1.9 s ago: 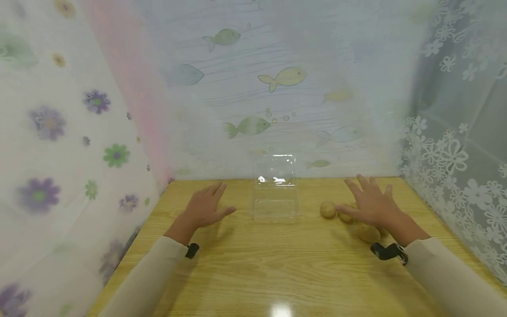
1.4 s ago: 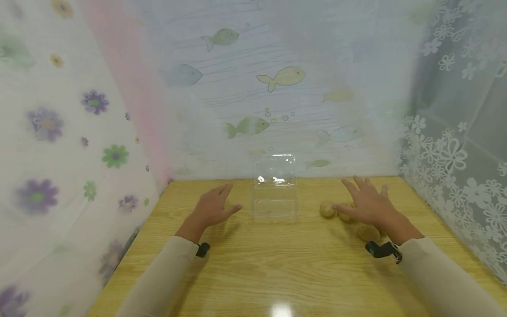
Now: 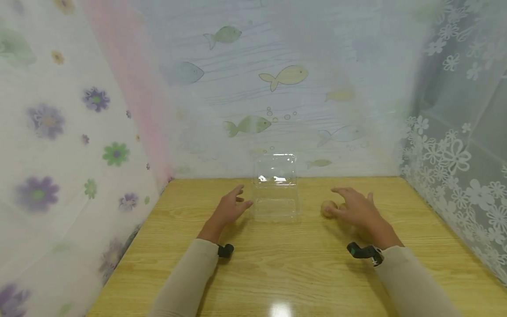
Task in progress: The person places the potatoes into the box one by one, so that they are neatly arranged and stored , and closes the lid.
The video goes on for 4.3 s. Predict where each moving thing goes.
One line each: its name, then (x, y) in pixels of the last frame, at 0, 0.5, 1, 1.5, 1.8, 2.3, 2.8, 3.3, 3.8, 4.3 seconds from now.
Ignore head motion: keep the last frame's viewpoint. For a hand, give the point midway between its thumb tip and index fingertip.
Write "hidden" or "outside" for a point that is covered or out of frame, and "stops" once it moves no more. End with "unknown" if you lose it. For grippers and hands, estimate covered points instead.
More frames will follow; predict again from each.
clear plastic clamshell box: (276, 188) (276, 188) (276, 188) (276, 189) (277, 188) (277, 190) (276, 192) (277, 197) (280, 203) (282, 207)
left hand: (246, 192) (248, 194) (251, 196) (252, 198) (253, 200) (253, 202) (252, 203) (254, 208) (258, 215) (262, 221)

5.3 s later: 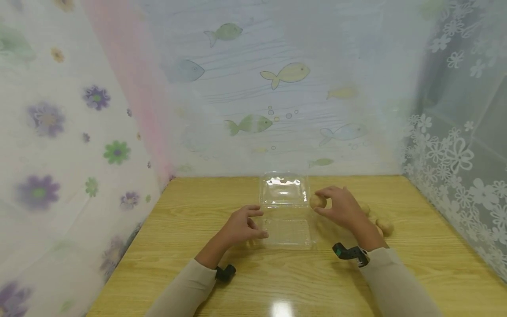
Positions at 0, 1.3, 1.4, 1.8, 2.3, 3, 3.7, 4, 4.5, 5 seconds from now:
small yellow potato: (318, 202) (310, 204) (309, 204) (304, 206) (301, 208) (292, 205) (285, 209) (283, 211) (279, 216) (276, 218)
right hand: (313, 201) (304, 203) (303, 204) (299, 207) (295, 208) (287, 206) (279, 208) (277, 212) (274, 216) (274, 217)

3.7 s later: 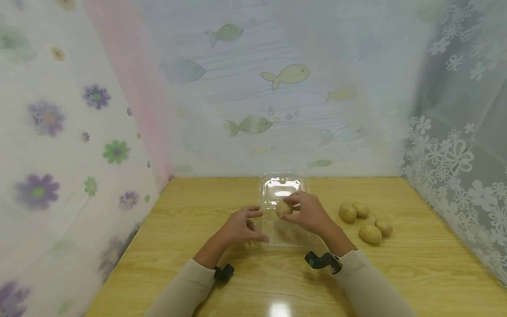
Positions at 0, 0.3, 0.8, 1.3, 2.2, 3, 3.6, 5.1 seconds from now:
small yellow potato: (284, 210) (283, 212) (279, 216) (276, 219) (274, 223) stops
right hand: (279, 209) (277, 212) (274, 217) (273, 218) (270, 222) stops

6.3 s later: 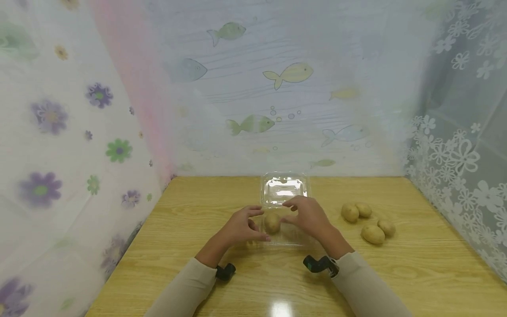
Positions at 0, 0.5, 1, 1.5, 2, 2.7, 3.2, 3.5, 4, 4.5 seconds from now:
right hand: (278, 213) (283, 210) (287, 207) (294, 203) (302, 200) (310, 198) (318, 198) (322, 198) (328, 198) (337, 200)

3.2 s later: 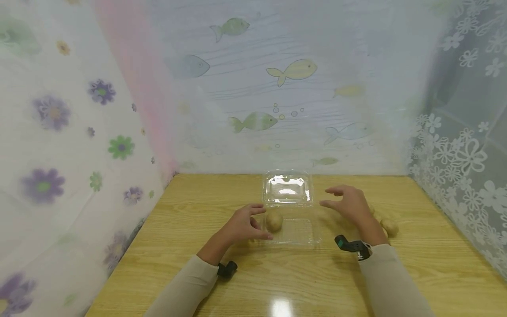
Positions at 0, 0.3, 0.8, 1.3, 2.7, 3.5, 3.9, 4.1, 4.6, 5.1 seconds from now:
right hand: (320, 196) (325, 197) (331, 197) (340, 198) (342, 207) (344, 210) (344, 209) (343, 208) (343, 205) (342, 204)

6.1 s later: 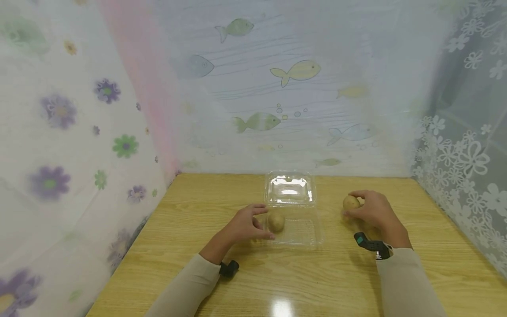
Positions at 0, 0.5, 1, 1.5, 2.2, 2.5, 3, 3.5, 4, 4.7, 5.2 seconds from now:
small yellow potato: (352, 204) (351, 203) (350, 203) (349, 202) (350, 201) (349, 201) (348, 200) (346, 200) stops

